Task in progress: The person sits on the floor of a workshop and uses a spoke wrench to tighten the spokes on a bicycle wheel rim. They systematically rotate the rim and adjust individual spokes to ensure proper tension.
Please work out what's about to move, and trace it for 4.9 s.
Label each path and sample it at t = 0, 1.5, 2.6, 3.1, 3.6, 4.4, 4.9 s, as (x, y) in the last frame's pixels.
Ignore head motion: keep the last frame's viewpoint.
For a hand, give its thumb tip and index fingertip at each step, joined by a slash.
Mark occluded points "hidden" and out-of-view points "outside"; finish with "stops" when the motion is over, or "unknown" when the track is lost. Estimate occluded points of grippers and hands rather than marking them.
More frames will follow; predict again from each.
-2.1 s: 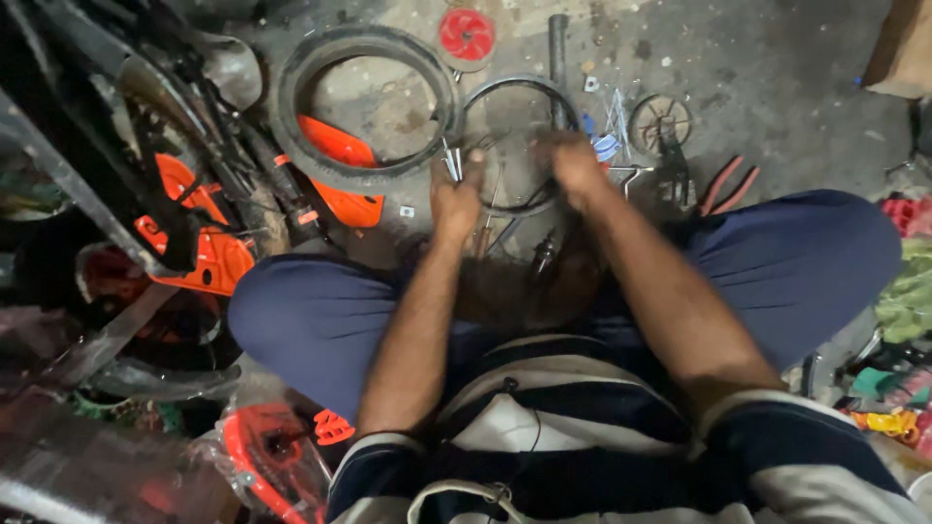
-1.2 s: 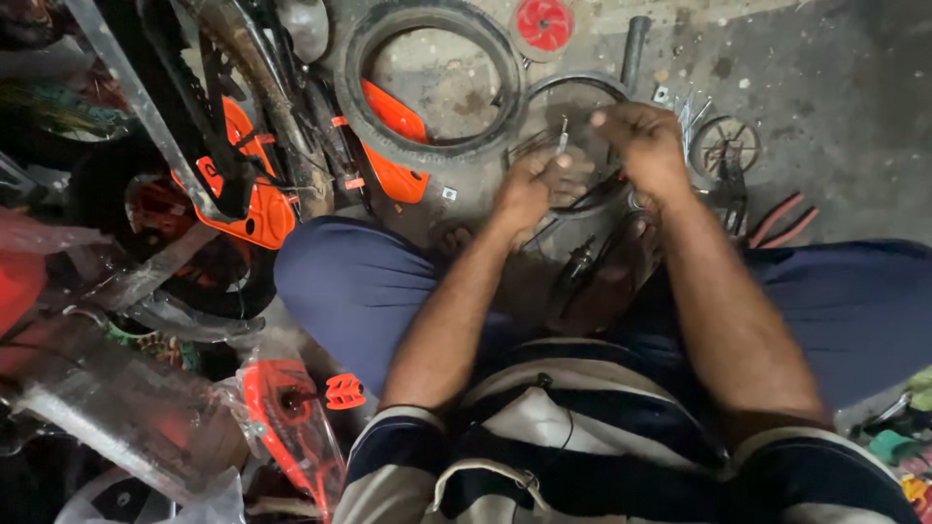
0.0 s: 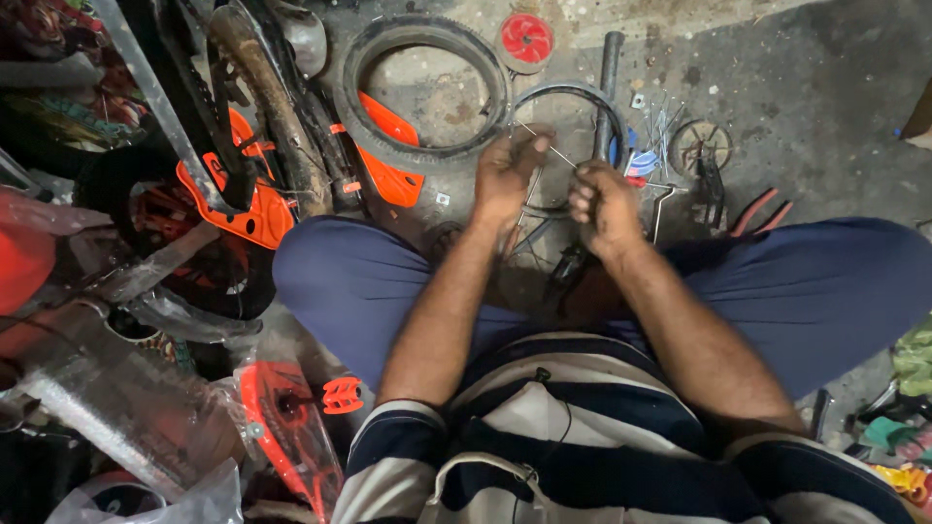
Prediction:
bunch of thin metal spokes: (524, 196) (529, 199) (518, 142) (518, 143) (548, 147) (549, 203) (541, 168)
left hand: (545, 142)/(547, 130) (537, 142)/(534, 133) (541, 146)/(544, 143) (542, 155)/(540, 143) (553, 171)/(560, 167) (561, 162)/(572, 167) (578, 176)/(576, 174)
right hand: (587, 171)/(585, 172) (564, 177)/(570, 164) (563, 167)/(556, 176) (555, 180)/(558, 179) (683, 144)/(717, 135) (590, 115)/(595, 129) (565, 137)/(571, 143)

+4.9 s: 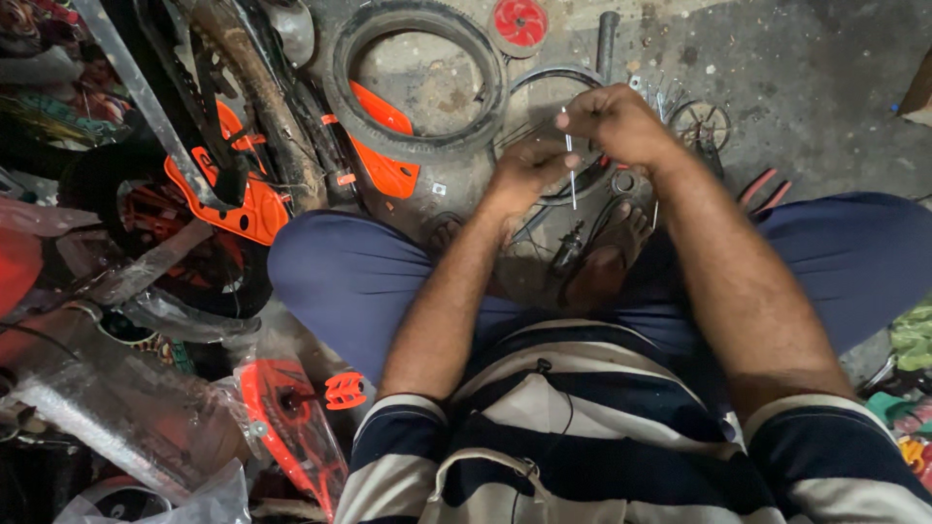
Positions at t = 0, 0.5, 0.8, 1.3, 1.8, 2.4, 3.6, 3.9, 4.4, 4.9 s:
bunch of thin metal spokes: (536, 153) (526, 114) (543, 123) (541, 124) (537, 120) (533, 123) (529, 132) stops
small metal spoke wrench: hidden hidden hidden (581, 181) (585, 163) (568, 186) (565, 172) (571, 176) (562, 190) (558, 189)
thin silver spoke: (569, 157) (547, 148) (549, 140) (537, 135) (542, 137) (547, 147) (543, 148) stops
left hand: (574, 159)/(572, 158) (543, 136)/(536, 133) (561, 148)/(558, 144) (559, 149)/(550, 153) (557, 150)/(552, 152) (555, 150)/(550, 151) (547, 147)/(539, 149) stops
right hand: (559, 120)/(565, 125) (563, 179)/(570, 176) (575, 161)/(576, 159) (585, 153)/(579, 150) (575, 160)/(578, 152) (577, 163)/(575, 156) (564, 166)/(568, 166) (562, 174)/(568, 165) (566, 168)/(561, 166) (564, 173)/(559, 169)

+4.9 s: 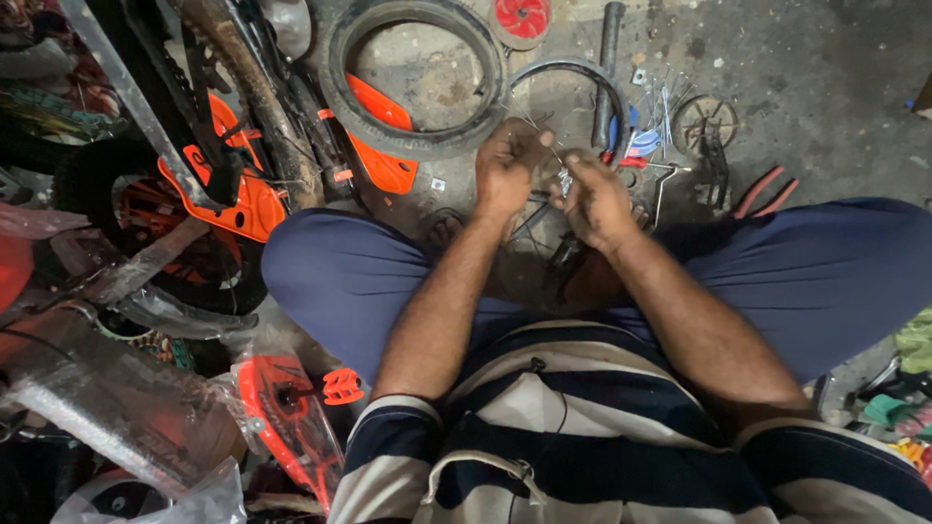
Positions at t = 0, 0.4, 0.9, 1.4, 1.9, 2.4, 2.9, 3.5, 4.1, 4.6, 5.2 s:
small grey rubber tire: (414, 76) (414, 76) (414, 76) (414, 76) (414, 76) (414, 76) (414, 76) (414, 76) (414, 76) (414, 76) (421, 41)
bunch of thin metal spokes: (529, 124) (523, 154) (531, 148) (526, 149) (524, 172) (525, 177) (524, 173) (527, 170) (515, 134) (476, 152) hidden
small metal spoke wrench: (564, 182) (583, 168) hidden hidden hidden hidden (561, 173) (558, 177) hidden hidden hidden
left hand: (549, 138)/(541, 140) (558, 148)/(548, 154) (538, 148)/(537, 144) (526, 148)/(524, 130) (521, 123)/(511, 109) (532, 120)/(526, 109) (526, 123)/(526, 107) (527, 122)/(527, 110) (532, 123)/(531, 111) (484, 147)/(488, 139) (443, 131)/(454, 127)
right hand: (570, 166)/(565, 161) (564, 160)/(558, 156) (617, 113)/(612, 118) (668, 113)/(671, 127) (558, 145)/(554, 160) (557, 157)/(554, 170) (564, 152)/(559, 152) (557, 156)/(556, 152) (561, 159)/(555, 153) (564, 155)/(556, 158) (553, 224)/(552, 217)

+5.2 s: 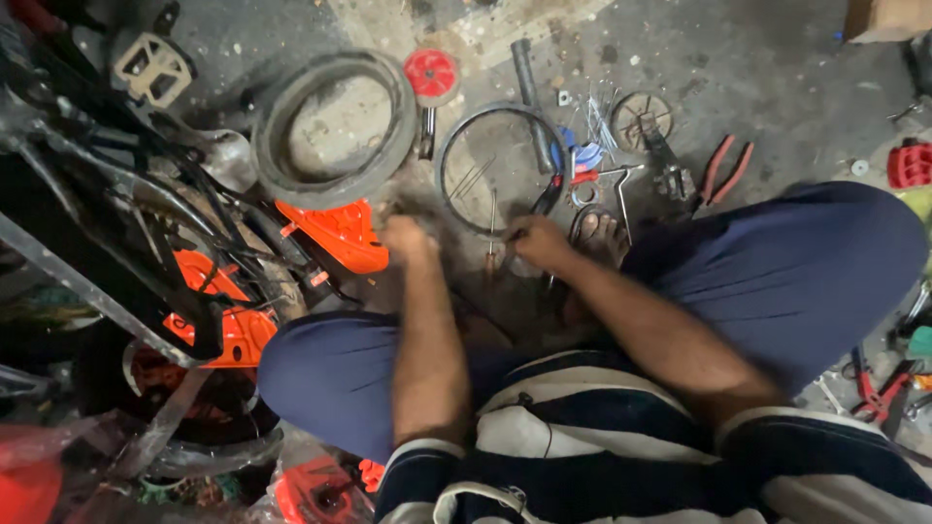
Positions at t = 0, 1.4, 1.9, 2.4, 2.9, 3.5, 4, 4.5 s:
black wheel hub: hidden hidden hidden (506, 265) (487, 191) (440, 209) (437, 194) (421, 174)
bunch of thin metal spokes: hidden (468, 192) (450, 178) (423, 171) hidden hidden hidden hidden
left hand: (383, 196)/(391, 189) (468, 181)/(470, 172) (451, 171)/(449, 162) (426, 167)/(410, 146) (480, 182)/(478, 171) (426, 183)/(416, 160) (397, 134)/(397, 111) (387, 157)/(383, 133)
right hand: (511, 245)/(509, 238) (603, 127)/(604, 108) (540, 295)/(528, 280) (542, 276)/(521, 252) (493, 190)/(482, 163) (468, 218)/(451, 206) (473, 181)/(455, 161) (448, 146)/(429, 139)

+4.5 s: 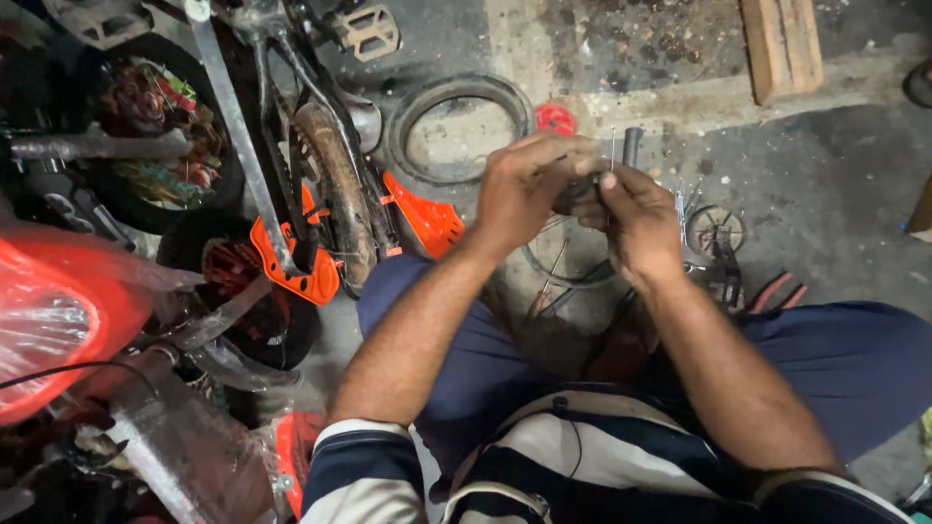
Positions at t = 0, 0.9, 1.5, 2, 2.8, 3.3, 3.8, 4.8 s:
black wheel hub: (580, 189) (565, 169) (564, 176) (562, 169) (574, 176) (569, 177) (568, 174) (540, 158)
thin silver spoke: (612, 157) (600, 170) (591, 160) (566, 217) (558, 221) (556, 221) hidden hidden
left hand: (576, 160)/(582, 142) (577, 156)/(575, 136) (576, 156)/(578, 133) (570, 156)/(569, 135) (577, 163)/(575, 148) (571, 162)/(573, 145) (569, 162)/(573, 146) (548, 154)/(548, 139)
right hand: (607, 178)/(590, 167) (620, 153)/(643, 125) (589, 162)/(600, 130) (590, 208)/(593, 199) (560, 228)/(579, 215) (569, 219)/(576, 215) (563, 236)/(570, 216) (676, 214)/(682, 218)

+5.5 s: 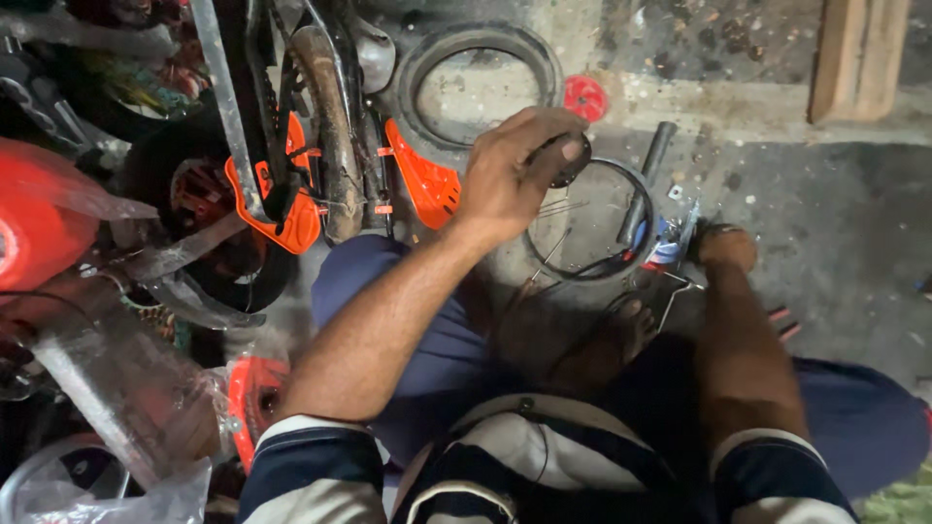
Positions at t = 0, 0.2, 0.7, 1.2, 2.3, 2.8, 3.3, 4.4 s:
black wheel hub: (566, 157) (568, 164) (567, 176) (568, 184) (573, 187) (571, 177) (579, 151) (582, 151)
left hand: (574, 144)/(579, 124) (578, 146)/(581, 126) (580, 161)/(583, 136) (582, 161)/(590, 138) (587, 166)/(590, 146) (585, 160)/(590, 141) (576, 148)/(581, 126) (580, 145)/(588, 124)
right hand: (705, 220)/(722, 238) (708, 225)/(700, 237) (628, 201)/(637, 192) (595, 195)/(595, 188) (593, 201)/(594, 197) (675, 175)/(676, 164) (695, 230)/(706, 225) (724, 177)/(718, 181)

